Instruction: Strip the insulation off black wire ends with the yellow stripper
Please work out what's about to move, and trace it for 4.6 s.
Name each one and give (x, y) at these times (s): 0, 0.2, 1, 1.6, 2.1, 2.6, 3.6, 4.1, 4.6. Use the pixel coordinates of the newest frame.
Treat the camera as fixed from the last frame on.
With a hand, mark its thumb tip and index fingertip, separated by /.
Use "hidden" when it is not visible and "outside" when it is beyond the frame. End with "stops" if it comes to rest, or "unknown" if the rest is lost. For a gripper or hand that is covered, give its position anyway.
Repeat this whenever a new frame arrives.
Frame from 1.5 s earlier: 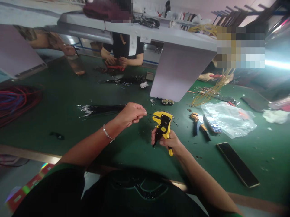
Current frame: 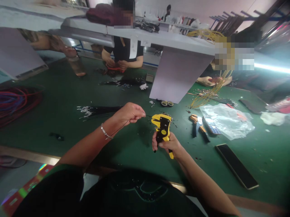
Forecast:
yellow and black wire stripper: (164, 131) (163, 131) (164, 132) (160, 134) (156, 135) (153, 134) (157, 138) (159, 140) (157, 136)
thin black wire: (141, 115) (142, 116) (141, 117) (141, 116) (144, 113) (143, 114) (144, 120) (144, 124) (141, 117)
left hand: (145, 116)/(144, 116) (146, 117)/(145, 117) (146, 118)/(144, 118) (146, 116)/(144, 117) (144, 116)/(144, 116) (145, 115)/(145, 117) (146, 123)/(146, 123) (144, 124)/(145, 126) (140, 117)/(142, 119)
right hand: (158, 146)/(154, 138) (159, 146)/(155, 138) (157, 146)/(155, 141) (154, 146)/(154, 143) (152, 146)/(152, 142) (151, 146)/(151, 141) (150, 149)/(152, 145) (149, 149)/(152, 146) (152, 147)/(152, 142)

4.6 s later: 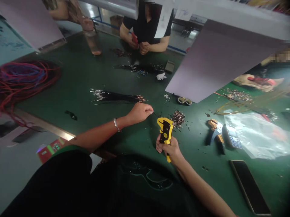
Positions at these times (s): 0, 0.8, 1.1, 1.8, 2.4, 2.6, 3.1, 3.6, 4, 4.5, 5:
yellow and black wire stripper: (166, 135) (178, 144) (198, 141) (176, 140) (177, 137) (179, 134) (174, 127) (169, 123) stops
thin black wire: (152, 112) (156, 120) (151, 111) (151, 111) (155, 112) (157, 115) (157, 118) (160, 121) stops
left hand: (151, 111)/(153, 114) (155, 118)/(155, 121) (150, 110)/(151, 113) (151, 111)/(151, 115) (153, 113)/(156, 114) (155, 114)/(157, 117) (153, 116)/(155, 121) (156, 118)/(157, 123) (156, 120)/(157, 124) (157, 120)/(159, 124) (158, 121)/(160, 124)
right hand: (158, 146)/(159, 140) (177, 166)/(172, 158) (190, 158)/(185, 147) (167, 153)/(167, 137) (170, 152)/(169, 136) (172, 150)/(170, 134) (166, 142)/(165, 126) (161, 136)/(161, 124) (161, 134)/(161, 125) (162, 133)/(163, 128) (162, 132)/(164, 130)

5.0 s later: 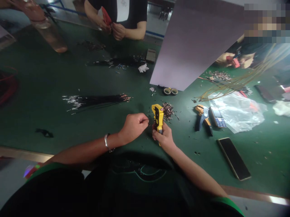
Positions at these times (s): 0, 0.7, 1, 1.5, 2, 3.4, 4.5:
yellow and black wire stripper: (158, 121) (161, 120) (161, 120) (160, 120) (155, 123) (151, 124) (161, 121)
thin black wire: (148, 121) (145, 119) (138, 125) (148, 135) (148, 115) (140, 114) (130, 101)
left hand: (145, 121)/(148, 124) (148, 121)/(150, 119) (146, 118)/(150, 118) (151, 121)/(158, 121) (152, 113)/(153, 117) (149, 116)/(148, 118) (143, 107)/(144, 110)
right hand: (152, 131)/(154, 127) (153, 130)/(155, 127) (154, 131)/(156, 127) (153, 132)/(154, 127) (149, 135)/(149, 131) (147, 135)/(147, 133) (154, 136)/(151, 126)

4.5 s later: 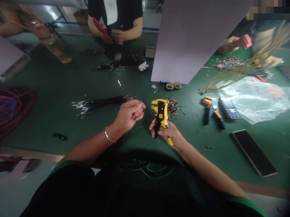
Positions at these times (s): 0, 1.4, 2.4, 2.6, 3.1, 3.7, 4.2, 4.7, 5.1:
yellow and black wire stripper: (161, 117) (155, 130) (155, 130) (155, 130) (155, 130) (155, 130) (155, 130) (155, 130) (153, 127)
thin black wire: (130, 100) (138, 111) (149, 114) (150, 116) (142, 109) (138, 105) (146, 114) (134, 114) (125, 109)
left hand: (143, 105)/(145, 108) (153, 119)/(154, 122) (159, 127)/(156, 131) (159, 127)/(157, 131) (153, 120)/(153, 123) (150, 114)/(150, 117) (154, 123)/(154, 124) (150, 127)/(149, 128) (142, 118)/(142, 120)
right hand: (158, 133)/(154, 123) (154, 132)/(149, 133) (157, 132)/(160, 137) (156, 132)/(159, 138) (173, 118)/(171, 119) (159, 124)/(158, 125) (157, 128)/(159, 133) (164, 121)/(165, 126) (154, 134)/(159, 128)

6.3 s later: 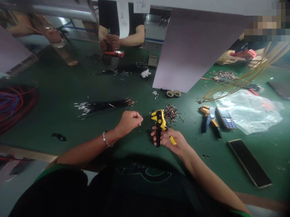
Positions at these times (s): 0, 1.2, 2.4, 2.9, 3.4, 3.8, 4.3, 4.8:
thin black wire: (129, 110) (140, 108) (141, 108) (141, 108) (140, 108) (140, 108) (138, 108) (137, 108)
left hand: (142, 119)/(142, 122) (152, 123)/(153, 127) (152, 123)/(152, 125) (151, 122)/(152, 124) (150, 121)/(151, 124) (150, 121)/(152, 123) (149, 119)/(151, 122) (150, 117)/(151, 119)
right hand: (163, 136)/(155, 129) (164, 140)/(158, 129) (161, 136)/(158, 128) (159, 133)/(158, 127) (158, 130)/(157, 126) (157, 130)/(157, 125) (157, 128)/(157, 124) (157, 126)/(158, 123)

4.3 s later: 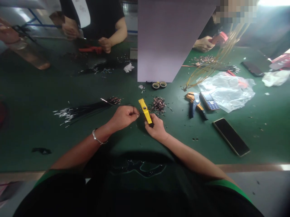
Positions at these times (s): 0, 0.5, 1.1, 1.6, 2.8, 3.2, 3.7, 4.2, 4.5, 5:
yellow and black wire stripper: (146, 113) (147, 112) (155, 110) (154, 112) (149, 119) (149, 119) (150, 120) (150, 120) (151, 120) (146, 125)
thin black wire: (123, 105) (122, 106) (117, 102) (113, 100) (114, 102) (114, 102) (115, 103) (115, 102) (118, 92) (114, 97)
left hand: (136, 115)/(139, 117) (137, 113)/(139, 115) (134, 109)/(134, 111) (132, 107)/(133, 110) (131, 110)/(132, 112) (132, 111)/(133, 112) (132, 111)/(132, 113) (131, 112)/(133, 114) (129, 106)/(130, 106) (126, 97)/(131, 100)
right hand: (146, 123)/(146, 119) (146, 120)/(147, 118) (149, 122)/(150, 114) (152, 126)/(147, 116) (153, 134)/(143, 126) (153, 135)/(143, 126) (151, 136)/(143, 127) (149, 136)/(146, 129) (149, 135)/(148, 130) (144, 140)/(144, 135)

